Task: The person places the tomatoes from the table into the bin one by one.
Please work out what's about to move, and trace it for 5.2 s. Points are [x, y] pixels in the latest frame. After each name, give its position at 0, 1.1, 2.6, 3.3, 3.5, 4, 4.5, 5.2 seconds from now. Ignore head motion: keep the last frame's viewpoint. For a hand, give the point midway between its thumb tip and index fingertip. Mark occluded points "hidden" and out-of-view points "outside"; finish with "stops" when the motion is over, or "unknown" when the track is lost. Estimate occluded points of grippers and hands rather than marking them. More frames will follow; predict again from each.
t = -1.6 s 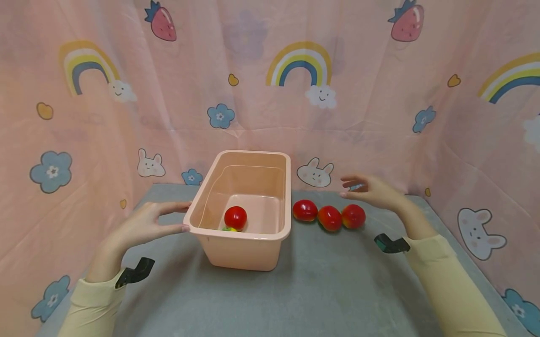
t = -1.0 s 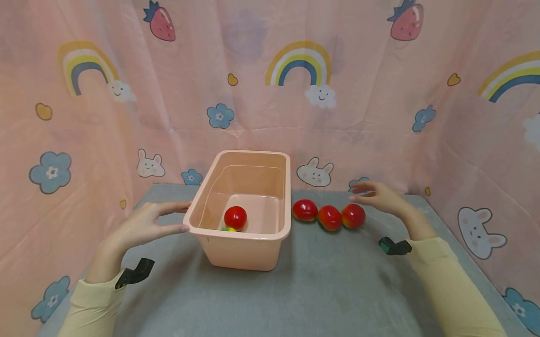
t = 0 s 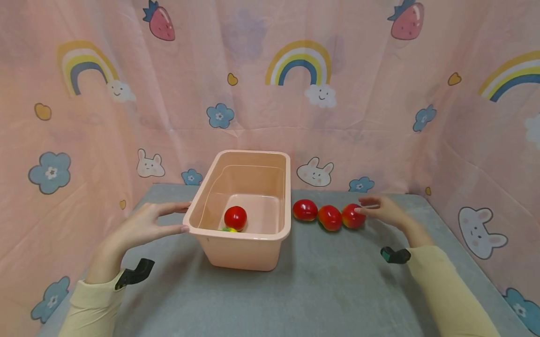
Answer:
red and yellow tomato: [354, 216] [354, 217] [358, 213] [357, 204] [355, 202] [349, 196] [339, 190] [324, 183]
right hand: [363, 205] [363, 211] [369, 208] [368, 200] [367, 197] [362, 192] [351, 185] [336, 180]

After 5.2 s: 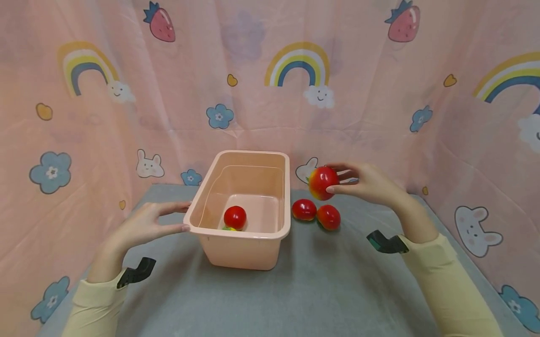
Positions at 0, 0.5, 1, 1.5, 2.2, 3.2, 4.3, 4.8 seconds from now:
red and yellow tomato: [323, 183] [309, 179] [292, 178] [278, 178] [249, 225] stops
right hand: [335, 179] [320, 176] [304, 174] [289, 174] [302, 175] [327, 186] [341, 198] [343, 202]

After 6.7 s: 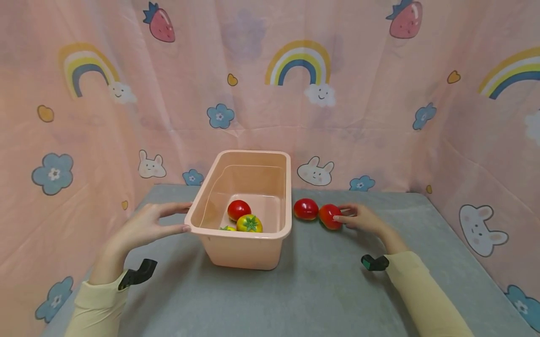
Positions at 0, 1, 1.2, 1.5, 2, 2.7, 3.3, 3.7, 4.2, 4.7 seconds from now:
red and yellow tomato: [331, 217] [334, 216] [335, 215] [337, 214] [338, 210] [335, 202] [330, 195] [327, 191] [318, 184] [304, 177]
right hand: [342, 212] [347, 212] [348, 211] [350, 210] [352, 206] [349, 199] [344, 192] [340, 187] [331, 182] [317, 175]

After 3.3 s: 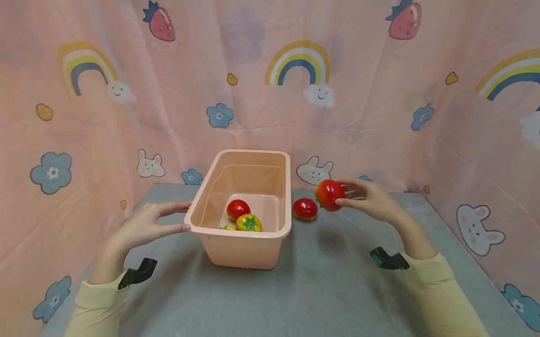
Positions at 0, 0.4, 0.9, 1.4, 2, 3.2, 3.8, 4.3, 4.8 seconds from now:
red and yellow tomato: [330, 195] [327, 190] [319, 184] [304, 176] [288, 170] [249, 191] stops
right hand: [343, 192] [339, 187] [331, 181] [317, 175] [303, 169] [303, 170] [315, 180] [319, 188] [321, 194]

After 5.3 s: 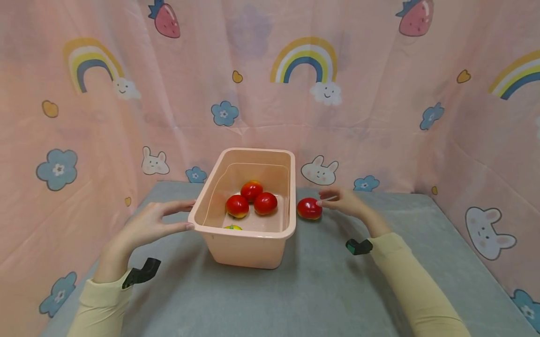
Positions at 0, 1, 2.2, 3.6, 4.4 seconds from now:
dark red tomato: [310, 209] [310, 209] [313, 207] [315, 200] [313, 192]

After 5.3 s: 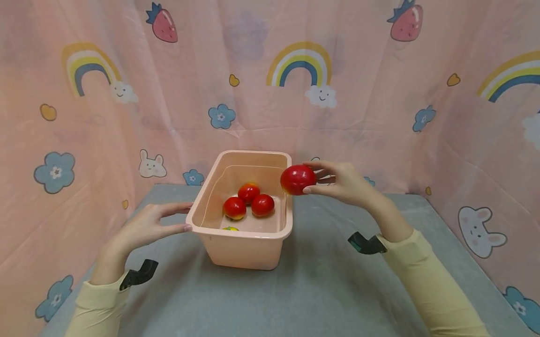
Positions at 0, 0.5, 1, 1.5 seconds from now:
dark red tomato: [298, 180] [286, 177] [274, 174] [268, 217]
right hand: [311, 179] [300, 176] [287, 174] unknown

